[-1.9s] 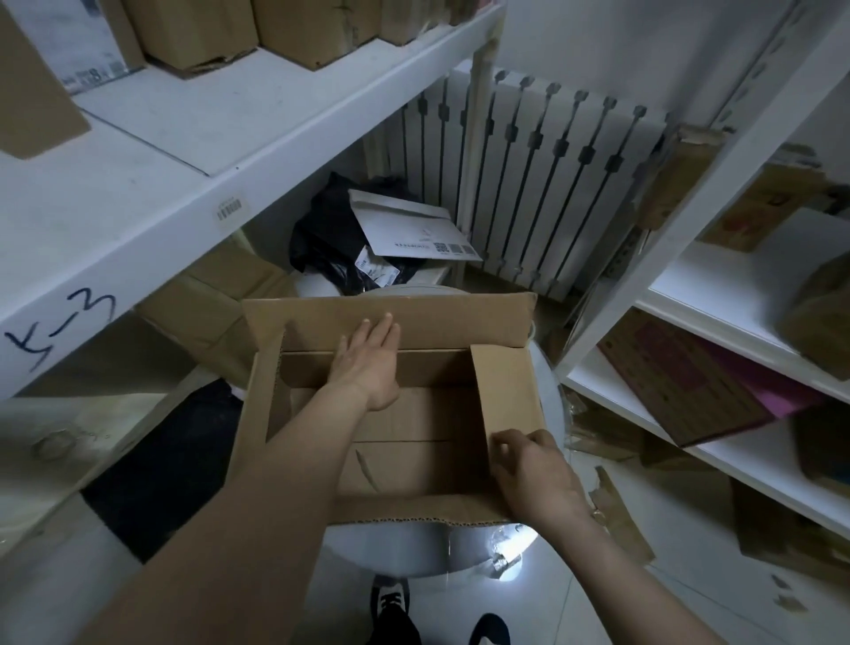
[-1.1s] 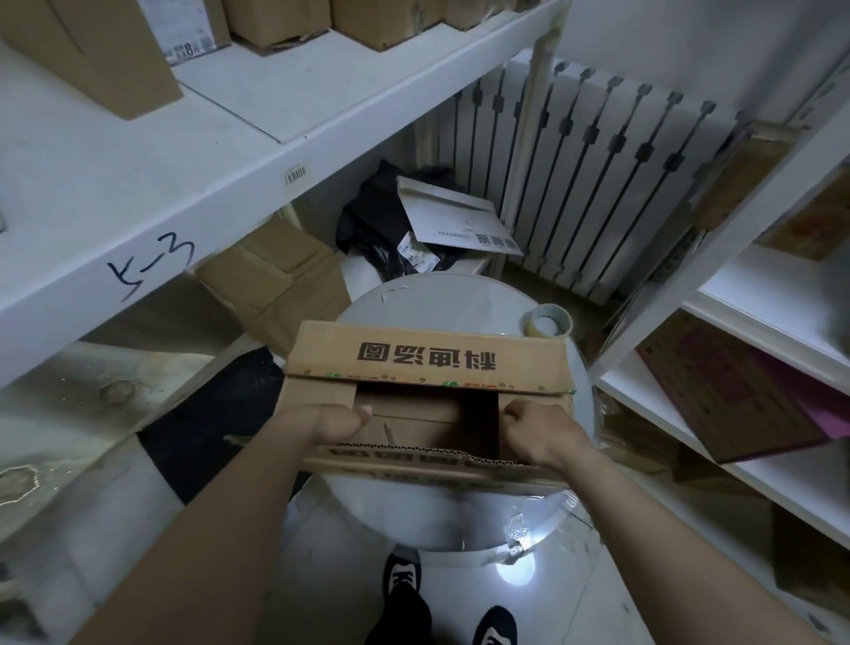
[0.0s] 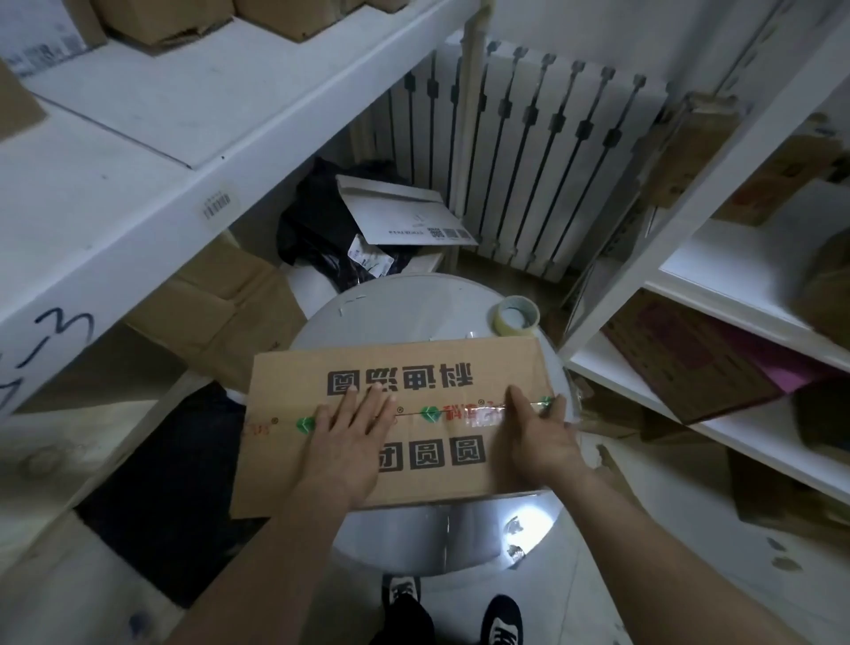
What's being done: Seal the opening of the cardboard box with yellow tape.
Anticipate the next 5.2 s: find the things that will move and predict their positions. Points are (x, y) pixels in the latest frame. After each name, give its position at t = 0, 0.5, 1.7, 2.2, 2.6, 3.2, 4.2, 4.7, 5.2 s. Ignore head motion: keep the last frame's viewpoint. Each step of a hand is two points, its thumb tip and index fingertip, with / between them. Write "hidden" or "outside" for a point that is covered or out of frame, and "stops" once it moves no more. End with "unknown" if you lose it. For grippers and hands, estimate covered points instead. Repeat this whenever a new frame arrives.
brown cardboard box with printed Chinese characters: (396, 423) (380, 418) (407, 407) (396, 416) stops
roll of yellow tape: (515, 317) (515, 317) (509, 304) (520, 268) (533, 271) (524, 283) (531, 297) (543, 296) (547, 294)
left hand: (371, 441)/(391, 386) (419, 430)/(427, 384) (474, 369)/(461, 340) (534, 318)/(506, 219) (527, 275)/(505, 235) (509, 313)/(513, 252) (541, 354)/(514, 243) (545, 347)/(508, 237) (523, 334)/(490, 276)
right hand: (509, 438)/(512, 385) (501, 421)/(506, 384) (515, 322)/(510, 317) (535, 277)/(516, 267) (542, 308)/(522, 289) (537, 280)/(509, 265) (551, 295)/(503, 288) (558, 283)/(549, 287) (556, 291)/(554, 290)

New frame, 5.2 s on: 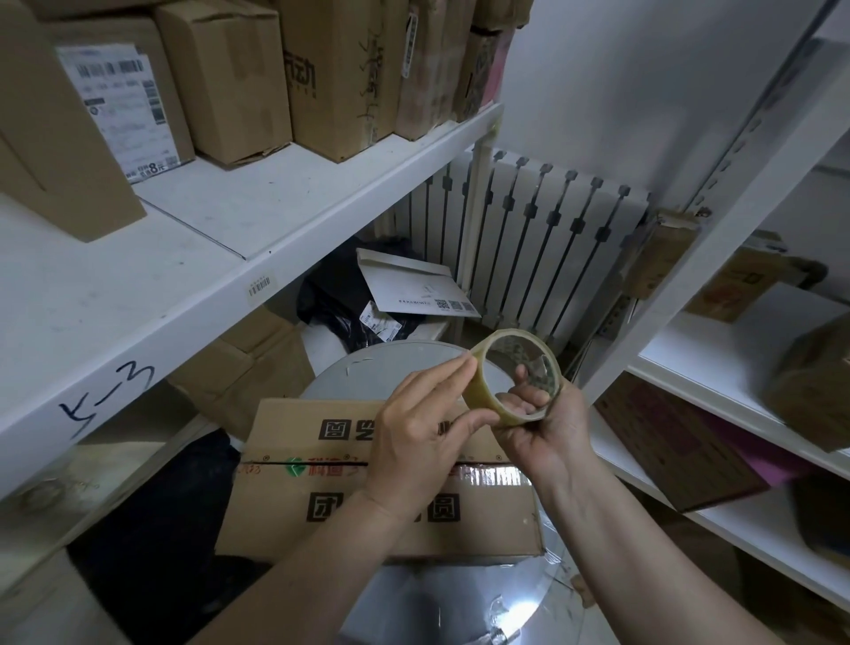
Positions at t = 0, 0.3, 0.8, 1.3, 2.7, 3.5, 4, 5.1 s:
roll of yellow tape: (513, 378) (510, 384) (507, 389) (466, 387) (496, 425) (444, 460) (497, 466) (503, 459)
left hand: (492, 410)/(468, 359) (481, 400)/(468, 376) (460, 382)/(457, 389) (415, 355)/(414, 359) (410, 402)/(405, 408) (333, 409)/(329, 420) (311, 409)/(308, 416) (234, 459)/(229, 475)
right hand: (527, 373)/(522, 374) (526, 376)/(517, 376) (513, 392)/(503, 372) (508, 379)/(491, 361) (509, 396)/(503, 427) (447, 465)/(462, 470) (458, 452)/(507, 467) (490, 430)/(499, 457)

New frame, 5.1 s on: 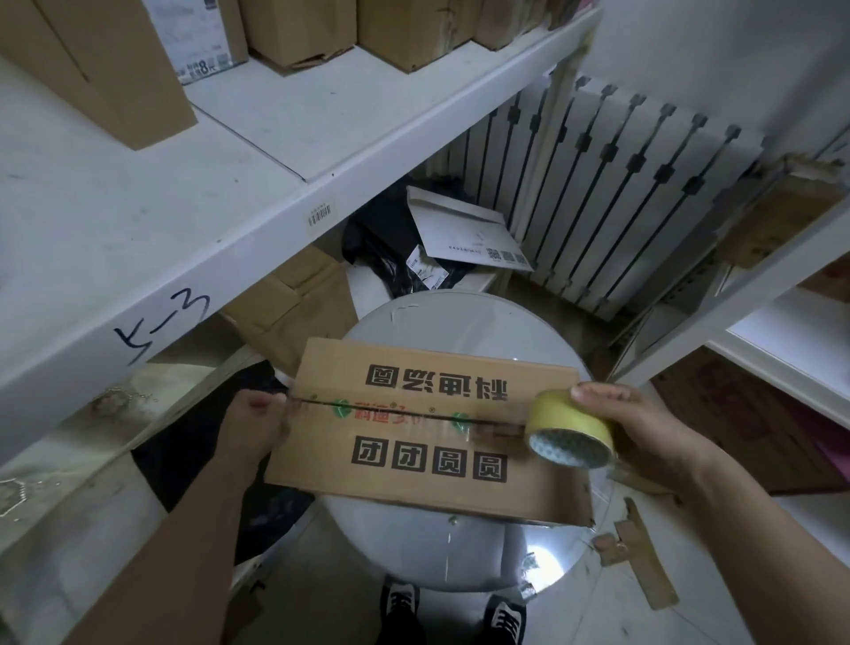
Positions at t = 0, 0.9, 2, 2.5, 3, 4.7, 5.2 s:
brown cardboard box with printed Chinese characters: (432, 428) (432, 428) (432, 428) (432, 428) (434, 430) hidden (462, 436)
roll of yellow tape: (568, 430) (583, 452) (586, 440) (596, 432) (612, 450) (543, 429) (558, 430)
left hand: (284, 396)/(279, 410) (307, 387)/(277, 361) (285, 370)/(284, 372) (286, 361)/(287, 363) (311, 378)/(294, 360) unknown
right hand: (566, 400)/(564, 427) (552, 423)/(562, 440) (556, 416)/(572, 425) (560, 412)/(581, 410) (577, 426)/(598, 444) (525, 416)/(541, 417) (539, 421)/(549, 420)

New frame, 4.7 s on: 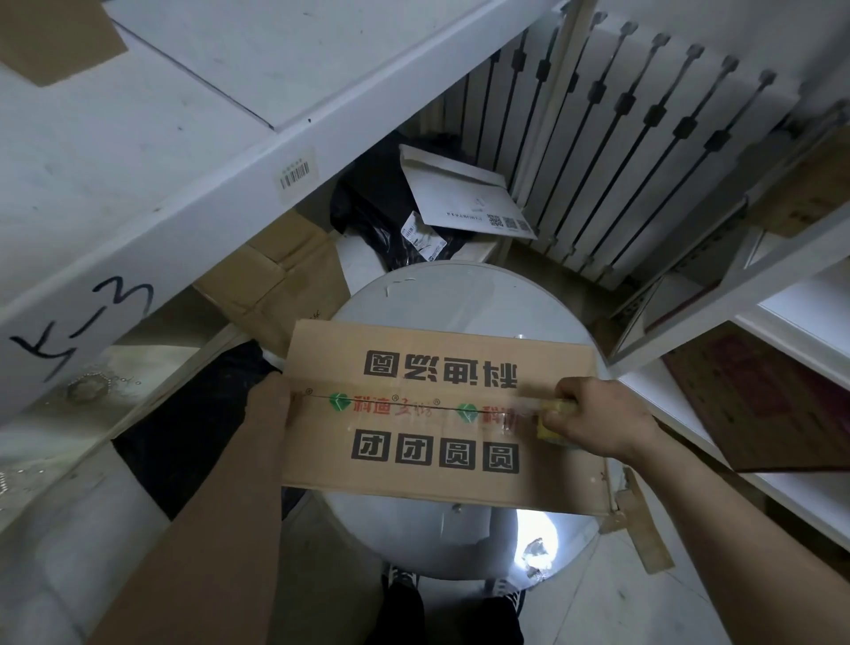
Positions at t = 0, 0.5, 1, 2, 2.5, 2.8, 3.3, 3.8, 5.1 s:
brown cardboard box with printed Chinese characters: hidden (467, 420) (461, 424) (467, 423) (462, 420) (452, 412) (453, 412) (429, 414) (411, 403)
roll of yellow tape: (560, 420) (576, 421) (595, 426) (662, 417) (687, 429) (648, 417) (628, 417) (628, 426) (601, 426)
right hand: (540, 407)/(558, 407) (555, 411)/(567, 409) (575, 408)/(604, 423) (620, 408)/(659, 400) (669, 402)/(695, 422) (631, 398)/(648, 407) (611, 401)/(619, 399) (611, 416)/(633, 433) (597, 408)/(598, 428)

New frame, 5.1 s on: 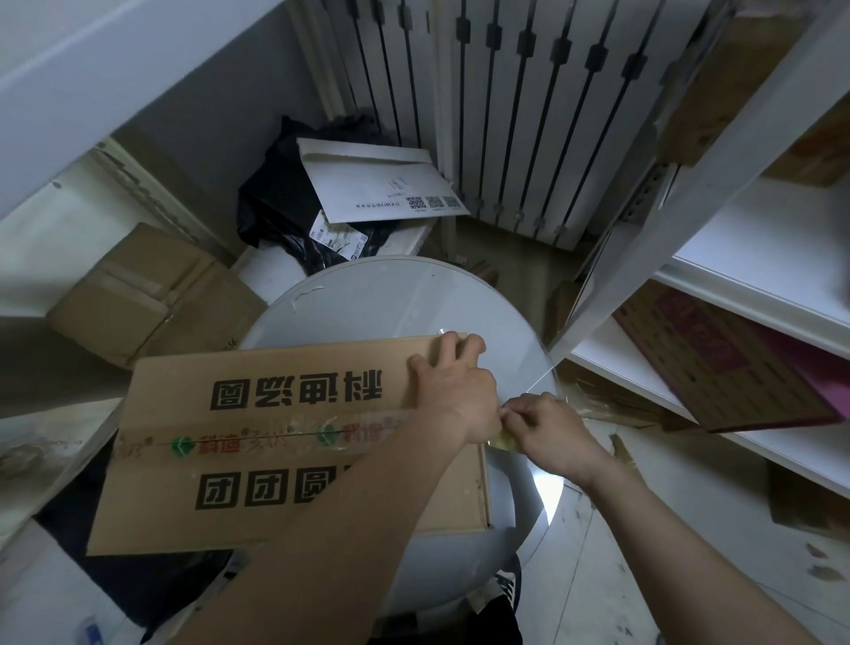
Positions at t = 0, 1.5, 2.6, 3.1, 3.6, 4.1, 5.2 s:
brown cardboard box with printed Chinese characters: (299, 439) (297, 455) (299, 457) (334, 402) (346, 360) (326, 348) (329, 350)
roll of yellow tape: (507, 431) (508, 427) (523, 413) (535, 442) (499, 490) (453, 520) (467, 500)
left hand: (497, 406)/(483, 405) (494, 405)/(447, 339) (511, 438)/(476, 359) (503, 480)/(509, 379) (439, 493)/(492, 419) (440, 474)/(441, 405) (439, 467)/(426, 399)
right hand: (502, 410)/(504, 434) (497, 415)/(510, 429) (523, 430)/(523, 419) (533, 454)/(548, 453) (487, 501)/(504, 495) (448, 522)/(458, 528) (458, 505)/(465, 492)

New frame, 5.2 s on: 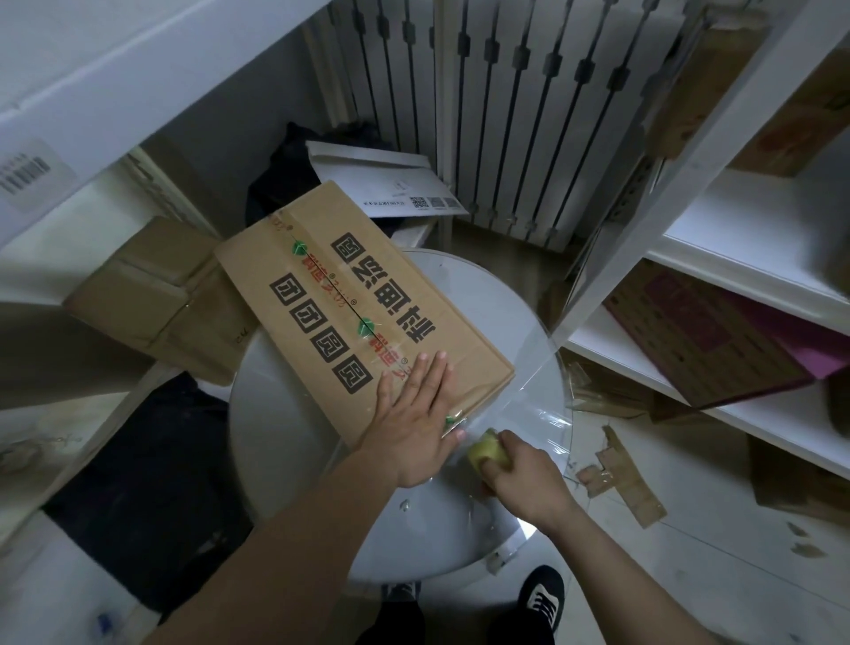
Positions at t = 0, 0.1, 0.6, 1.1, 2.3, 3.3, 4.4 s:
roll of yellow tape: (489, 455) (487, 456) (479, 451) (488, 445) (506, 464) (517, 489) (508, 463)
left hand: (463, 424)/(449, 364) (463, 423)/(449, 364) (455, 429)/(480, 385) (455, 427)/(480, 406) (463, 423)/(464, 362) (442, 466)/(454, 443) (464, 446)/(473, 431)
right hand: (482, 458)/(485, 450) (479, 458)/(490, 464) (465, 457)/(481, 461) (469, 445)/(489, 446) (496, 468)/(525, 479) (513, 449)/(514, 470) (509, 422)/(496, 434)

